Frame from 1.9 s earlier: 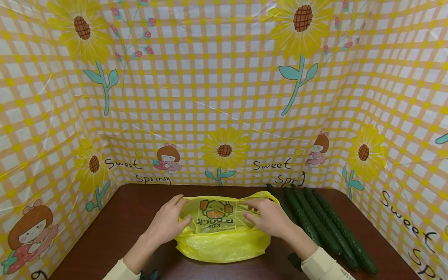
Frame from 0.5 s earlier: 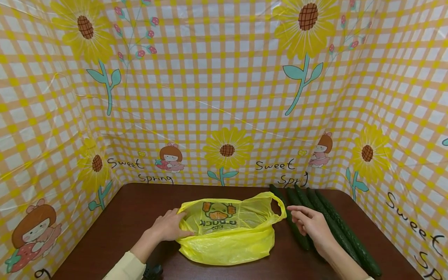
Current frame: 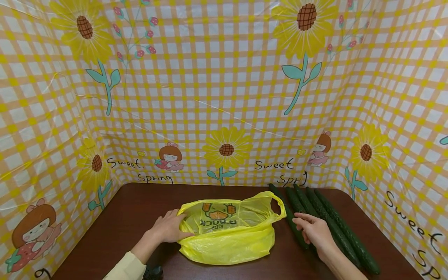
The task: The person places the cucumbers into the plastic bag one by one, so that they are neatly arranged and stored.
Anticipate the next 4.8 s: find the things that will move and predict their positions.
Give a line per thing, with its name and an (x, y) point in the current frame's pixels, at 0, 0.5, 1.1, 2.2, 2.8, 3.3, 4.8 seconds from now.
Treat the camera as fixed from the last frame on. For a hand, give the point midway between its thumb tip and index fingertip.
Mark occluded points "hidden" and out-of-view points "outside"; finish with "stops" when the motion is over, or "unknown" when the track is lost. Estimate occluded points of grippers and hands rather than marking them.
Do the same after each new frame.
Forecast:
green cucumber: (290, 216) (290, 216) (288, 216) (282, 218) (281, 219) (287, 218) (291, 200)
right hand: (304, 215) (306, 221) (304, 224) (297, 227) (297, 228) (301, 224) (315, 209)

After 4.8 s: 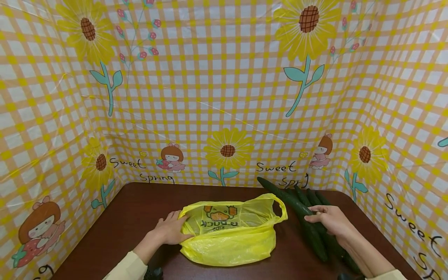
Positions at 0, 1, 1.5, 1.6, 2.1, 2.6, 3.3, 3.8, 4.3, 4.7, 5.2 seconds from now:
green cucumber: (292, 202) (272, 198) (262, 203) (260, 203) (248, 209) (241, 215) (231, 212) (228, 210) (230, 214) (231, 220) (229, 221)
right hand: (316, 211) (305, 206) (295, 207) (293, 208) (280, 211) (274, 215) (261, 213) (257, 210) (260, 214) (263, 223) (261, 225)

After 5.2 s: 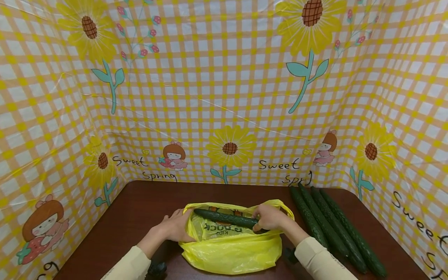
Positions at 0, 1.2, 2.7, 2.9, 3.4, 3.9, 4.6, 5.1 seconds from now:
green cucumber: (232, 219) (231, 214) (233, 211) stops
right hand: (264, 223) (261, 214) (262, 211) (263, 212) (266, 215) (273, 214) (269, 215) (260, 204)

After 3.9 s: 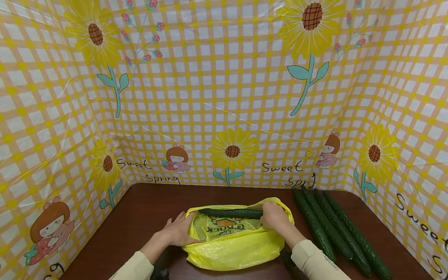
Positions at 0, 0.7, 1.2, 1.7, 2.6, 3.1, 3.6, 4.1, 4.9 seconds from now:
green cucumber: (326, 223) (326, 223) (326, 223) (326, 223) (326, 223) (326, 223) (326, 223) (326, 223) (320, 216)
right hand: (276, 216) (271, 217) (263, 206) (275, 199) (312, 203) (323, 212) (328, 220) (329, 225) (326, 229)

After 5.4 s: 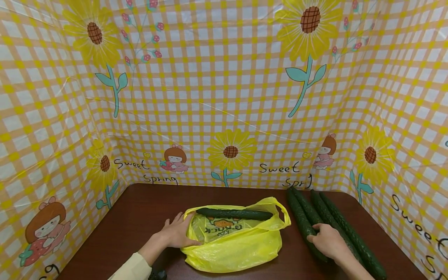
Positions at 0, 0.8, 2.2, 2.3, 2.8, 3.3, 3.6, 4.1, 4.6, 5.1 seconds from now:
green cucumber: (304, 224) (299, 225) (292, 223) (292, 223) (293, 223) (295, 225) (295, 224) (297, 225) (299, 222) (300, 222)
right hand: (319, 230) (313, 230) (307, 232) (307, 232) (307, 232) (308, 233) (307, 233) (309, 233) (311, 228) (313, 228)

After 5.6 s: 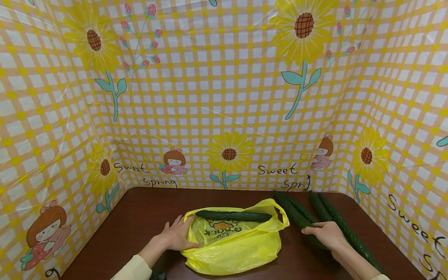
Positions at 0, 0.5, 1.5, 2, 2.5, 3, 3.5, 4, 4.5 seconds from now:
green cucumber: (301, 221) (302, 215) (292, 205) (281, 204) (269, 205) (256, 209) (242, 215) (234, 217) (232, 218)
right hand: (314, 227) (318, 222) (312, 210) (304, 209) (294, 208) (281, 215) (273, 220) (261, 222) (259, 222)

